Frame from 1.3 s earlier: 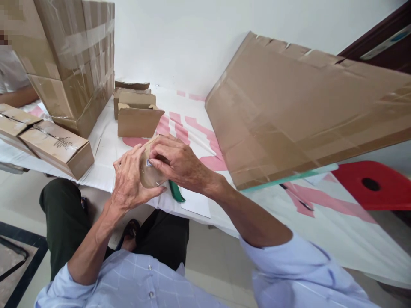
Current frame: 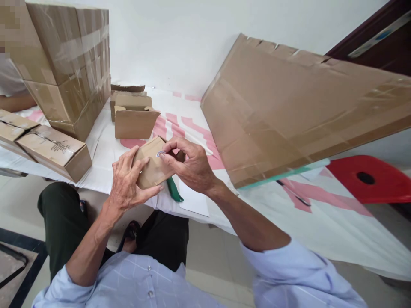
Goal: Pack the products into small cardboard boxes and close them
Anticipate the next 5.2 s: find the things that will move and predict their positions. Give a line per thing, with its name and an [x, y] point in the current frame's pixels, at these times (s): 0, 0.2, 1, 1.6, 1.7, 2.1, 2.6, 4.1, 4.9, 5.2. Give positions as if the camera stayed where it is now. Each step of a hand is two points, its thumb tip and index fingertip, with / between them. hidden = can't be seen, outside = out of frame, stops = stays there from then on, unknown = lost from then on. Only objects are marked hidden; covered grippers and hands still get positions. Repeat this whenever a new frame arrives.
small white label sticker: [160, 155] [161, 155] [163, 170] [161, 173] [161, 173] [161, 171] [162, 171] [158, 170] [155, 167] [155, 169]
left hand: [161, 187]/[150, 161] [160, 186]/[148, 163] [156, 185]/[144, 150] [163, 190]/[146, 153] [162, 186]/[147, 152] [159, 180]/[147, 150] [161, 180]/[146, 149] [158, 178]/[146, 149] [155, 179]/[143, 157] [153, 179]/[149, 162]
right hand: [162, 154]/[166, 157] [162, 154]/[167, 157] [166, 168]/[169, 173] [164, 171]/[169, 176] [164, 170]/[169, 176] [163, 165]/[170, 172] [162, 164]/[169, 173] [163, 173]/[158, 172] [160, 175]/[154, 169] [159, 174]/[154, 171]

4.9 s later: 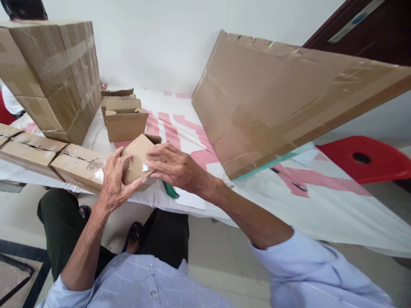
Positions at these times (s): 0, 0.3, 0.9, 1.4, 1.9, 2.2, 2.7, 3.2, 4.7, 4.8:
small open cardboard box: [141, 159] [140, 161] [141, 169] [133, 178] [160, 213] [172, 234] [160, 252] [139, 249] [161, 275] [163, 287]
small white label sticker: [145, 168] [145, 169] [139, 175] [122, 185] [168, 214] [214, 224] [168, 236] [118, 258] hidden hidden
red snack packet: hidden hidden hidden hidden hidden hidden hidden hidden [159, 276] [161, 288]
left hand: [145, 179]/[133, 159] [143, 178]/[138, 163] [137, 185]/[139, 174] [128, 197]/[128, 188] unknown
right hand: [150, 174]/[144, 169] [149, 174]/[144, 171] [148, 186]/[153, 135] [142, 200]/[148, 151] [169, 249]/[183, 173] [197, 254]/[194, 181] [178, 283]/[175, 184] [146, 267]/[134, 218] [206, 269]/[202, 258] [209, 279]/[217, 277]

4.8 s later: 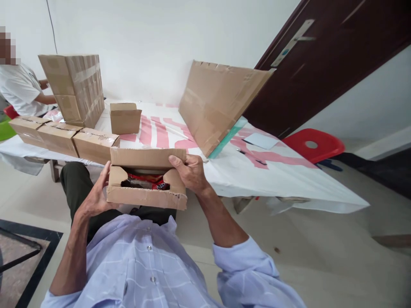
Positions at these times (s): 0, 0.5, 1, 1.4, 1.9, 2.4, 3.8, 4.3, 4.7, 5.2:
small open cardboard box: [148, 180] [149, 179] [136, 170] [140, 147] [144, 134] [146, 134] [146, 147] [147, 146] [146, 146] [143, 144]
green utility knife: [159, 161] [159, 161] [159, 161] [165, 153] [173, 141] [183, 127] [155, 159] [154, 157] [153, 155] [147, 143]
red snack packet: [146, 181] [143, 181] [131, 171] hidden hidden hidden [151, 145] [150, 146] [149, 147] [144, 116]
left hand: [123, 204]/[110, 161] [124, 205]/[125, 172] [119, 191]/[114, 167] [129, 163]/[119, 141] [132, 147]/[122, 127] [136, 145]/[128, 124] [139, 151]/[140, 148] unknown
right hand: [167, 156]/[176, 169] [163, 160]/[165, 170] [155, 151]/[157, 149] [158, 161]/[157, 156] [159, 155]/[159, 156] [175, 133]/[175, 135] [160, 159]/[155, 158] [159, 157]/[154, 156] [159, 156]/[154, 154] [155, 145]/[150, 143]

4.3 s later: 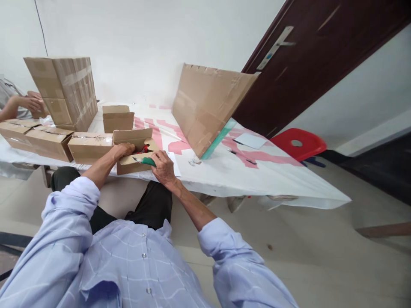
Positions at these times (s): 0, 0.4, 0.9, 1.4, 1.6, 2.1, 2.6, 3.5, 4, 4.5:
small open cardboard box: [136, 153] [135, 153] [133, 150] [127, 144] stops
green utility knife: [147, 161] [146, 159] [140, 147] [155, 137] [154, 138] [153, 154] [152, 158] [150, 164] [143, 167] [140, 178]
red snack packet: [143, 150] [142, 151] [136, 121] [128, 153] [121, 159] [133, 174] [132, 164] [125, 170] [115, 163] [105, 164]
right hand: [151, 161]/[147, 160] [152, 160]/[147, 159] [148, 149]/[143, 147] [147, 139]/[147, 139] [147, 144]/[152, 145] [148, 159]/[153, 160] unknown

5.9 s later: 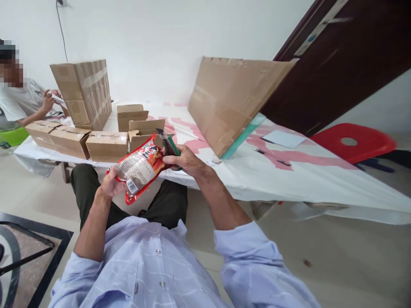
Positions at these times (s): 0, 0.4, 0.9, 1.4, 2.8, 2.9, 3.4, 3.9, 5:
small open cardboard box: [145, 133] [145, 133] [145, 133] [145, 133] [145, 133] [145, 133] [145, 133] [168, 115] [172, 111]
green utility knife: [171, 145] [172, 141] [177, 134] [189, 124] [174, 143] [174, 147] [177, 159] hidden hidden
red snack packet: [141, 168] [141, 161] [144, 153] [139, 154] [122, 127] [117, 125] [128, 133] [140, 131] [146, 131]
left hand: [115, 167]/[131, 171] [124, 161]/[128, 167] [116, 146]/[129, 151] [137, 156]/[135, 152] [123, 135]/[116, 128] [117, 132]/[112, 130] [127, 136]/[123, 131] [139, 137]/[134, 129] [142, 113]/[141, 119]
right hand: [161, 160]/[163, 155] [160, 155]/[165, 151] [163, 147]/[169, 145] [177, 130]/[175, 137] [167, 146]/[173, 151] [171, 151]/[175, 153] [176, 163]/[179, 162] [169, 127]/[171, 131] [150, 113]/[152, 122]

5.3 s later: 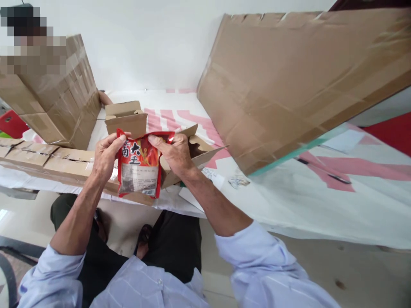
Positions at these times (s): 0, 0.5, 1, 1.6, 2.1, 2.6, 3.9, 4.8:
small open cardboard box: [195, 156] [195, 156] [177, 158] [174, 135] [137, 132] [142, 137] hidden [116, 121]
red snack packet: [140, 165] [127, 134] [110, 102] [130, 139] hidden hidden hidden hidden
left hand: [129, 137]/[130, 142] [121, 123]/[121, 130] [112, 114]/[107, 103] [127, 138]/[130, 134] [129, 144]/[132, 143] [147, 159]/[145, 151] unknown
right hand: [147, 134]/[152, 145] [131, 128]/[134, 136] [160, 144]/[158, 138] [173, 148]/[176, 150] [136, 145]/[135, 147] [164, 153]/[163, 143] [192, 184]/[192, 178] [190, 184]/[191, 179]

